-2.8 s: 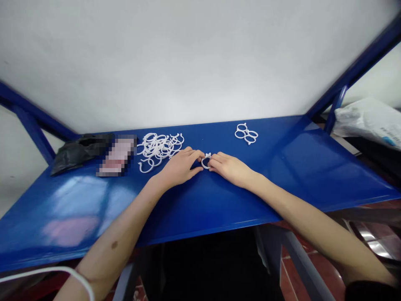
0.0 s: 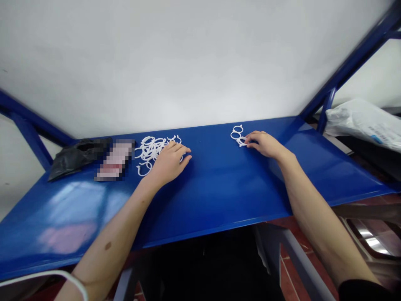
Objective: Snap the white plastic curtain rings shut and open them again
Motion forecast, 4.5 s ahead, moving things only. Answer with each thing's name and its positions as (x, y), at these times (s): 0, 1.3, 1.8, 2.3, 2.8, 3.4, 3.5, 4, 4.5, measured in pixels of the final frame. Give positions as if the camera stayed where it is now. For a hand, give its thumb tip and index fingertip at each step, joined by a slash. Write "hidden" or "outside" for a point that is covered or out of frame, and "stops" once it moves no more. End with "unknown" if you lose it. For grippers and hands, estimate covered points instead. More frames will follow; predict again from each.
pair of white curtain rings: (243, 141) (209, 156) (206, 153) (207, 158) (181, 149) stops
white plastic curtain ring: (238, 130) (238, 130) (238, 130) (238, 130) (238, 130) (228, 139) (223, 142) (220, 144) (225, 140)
white plastic curtain ring: (236, 135) (236, 135) (236, 135) (236, 135) (236, 135) (225, 147) (221, 150) (217, 150) (225, 146)
left hand: (190, 155)/(191, 153) (209, 165)/(211, 163) (203, 163)/(209, 162) (205, 162)/(201, 168) (172, 147)/(169, 151) (175, 153)/(166, 162) (176, 152)/(168, 159) (185, 149)/(179, 159) (194, 157)/(187, 165)
right hand: (247, 145)/(245, 146) (216, 159)/(213, 160) (214, 158)/(212, 147) (211, 161)/(213, 166) (229, 141)/(227, 134) (227, 150)/(227, 150) (222, 154)/(223, 155) (218, 153)/(220, 154) (226, 143)/(227, 145)

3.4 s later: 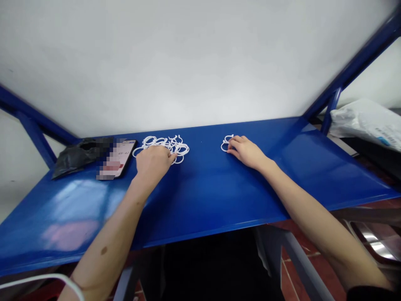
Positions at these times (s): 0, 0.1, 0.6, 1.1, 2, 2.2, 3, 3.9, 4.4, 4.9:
white plastic curtain ring: (229, 139) (225, 142) (221, 144) (227, 140) (219, 141) (208, 151) (208, 156) (190, 149) (182, 149) (182, 149)
white plastic curtain ring: (226, 147) (222, 151) (218, 150) (227, 146) (205, 154) (204, 157) (207, 158) (189, 151) (182, 151) (182, 151)
left hand: (176, 153)/(167, 161) (177, 151)/(169, 159) (187, 149)/(180, 159) (195, 158)/(188, 165) (203, 154)/(204, 158) (200, 154)/(202, 158) (204, 161)/(205, 157) (186, 156)/(191, 157) (171, 157)/(165, 156) (215, 183)/(220, 178)
right hand: (228, 150)/(229, 150) (223, 155)/(224, 156) (220, 154)/(221, 154) (227, 144)/(228, 145) (221, 148)/(220, 149) (213, 160)/(212, 159) (211, 165)/(211, 165) (210, 163)/(207, 151) (214, 162)/(211, 155) (217, 163)/(214, 155)

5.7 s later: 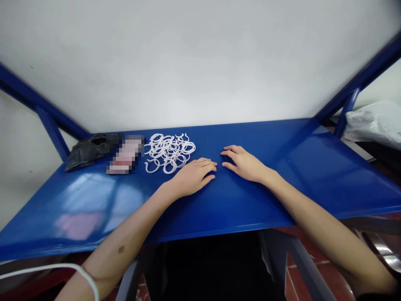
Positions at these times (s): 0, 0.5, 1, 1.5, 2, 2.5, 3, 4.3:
white plastic curtain ring: hidden hidden (185, 155) (219, 157) (214, 162) (214, 169) (227, 158) (244, 152)
left hand: (215, 176)/(218, 175) (174, 161)/(175, 155) (195, 150)/(192, 153) (212, 163)/(213, 162) (211, 161)/(210, 161) (211, 165)/(212, 172) (204, 156)/(204, 149) (211, 163)/(210, 162)
right hand: (223, 164)/(221, 154) (223, 163)/(219, 155) (220, 162)/(217, 156) (216, 163)/(218, 166) (216, 163)/(217, 160) (218, 168)/(219, 172) (226, 153)/(224, 154) (218, 162)/(218, 163)

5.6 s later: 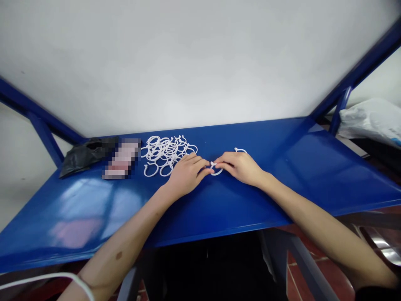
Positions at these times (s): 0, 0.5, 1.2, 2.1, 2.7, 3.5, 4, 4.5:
white plastic curtain ring: (216, 169) (238, 151) stops
white plastic curtain ring: hidden hidden (216, 163) (213, 171) (213, 168) (211, 166) (238, 148) (235, 147)
white plastic curtain ring: hidden hidden (191, 150) (191, 150) (191, 150) (191, 150) (193, 153) (212, 157)
left hand: (212, 169)/(209, 168) (190, 158)/(190, 161) (214, 171)/(215, 167) (209, 166)/(208, 174) (206, 164)/(207, 171) (206, 164)/(205, 167) (194, 158)/(194, 159) (209, 165)/(211, 166)
right hand: (218, 163)/(214, 165) (239, 147)/(240, 147) (218, 160)/(217, 161) (217, 170)/(211, 166) (214, 168)/(208, 161) (213, 166)/(211, 166) (239, 142)/(239, 142) (222, 155)/(218, 149)

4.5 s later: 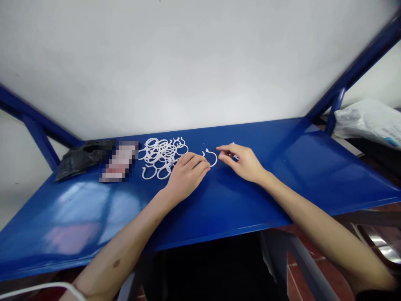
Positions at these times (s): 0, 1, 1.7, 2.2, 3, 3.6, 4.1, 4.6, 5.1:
white plastic curtain ring: (210, 159) (212, 168) (211, 170) (235, 150) hidden hidden hidden hidden hidden
white plastic curtain ring: hidden hidden hidden hidden (189, 159) (193, 162) (195, 158) (201, 158) (212, 162)
left hand: (208, 167)/(209, 168) (205, 165)/(206, 171) (203, 167)/(205, 172) (192, 164)/(186, 161) (193, 161)/(195, 157) (197, 158)/(197, 158) (198, 159)/(199, 161) (203, 162)/(201, 166) (211, 171)/(210, 172)
right hand: (220, 156)/(216, 150) (216, 165)/(210, 167) (216, 168)/(210, 170) (234, 146)/(229, 144) (231, 147)/(229, 146) (227, 148)/(229, 152) (227, 149)/(226, 151) (225, 146)/(222, 148) (217, 161)/(214, 156)

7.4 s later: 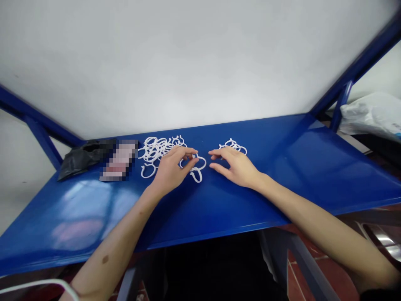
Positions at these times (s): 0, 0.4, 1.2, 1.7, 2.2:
white plastic curtain ring: (199, 163) (206, 163) (207, 165) (211, 162) (212, 159)
white plastic curtain ring: (196, 175) (203, 174) (202, 175) (202, 166) (202, 163)
left hand: (195, 159)/(196, 153) (203, 161)/(201, 156) (204, 164)/(202, 166) (206, 173)/(204, 165) (200, 158)/(200, 155)
right hand: (211, 166)/(208, 155) (212, 164)/(208, 157) (212, 165)/(206, 164) (217, 159)/(211, 159) (218, 158)/(215, 158)

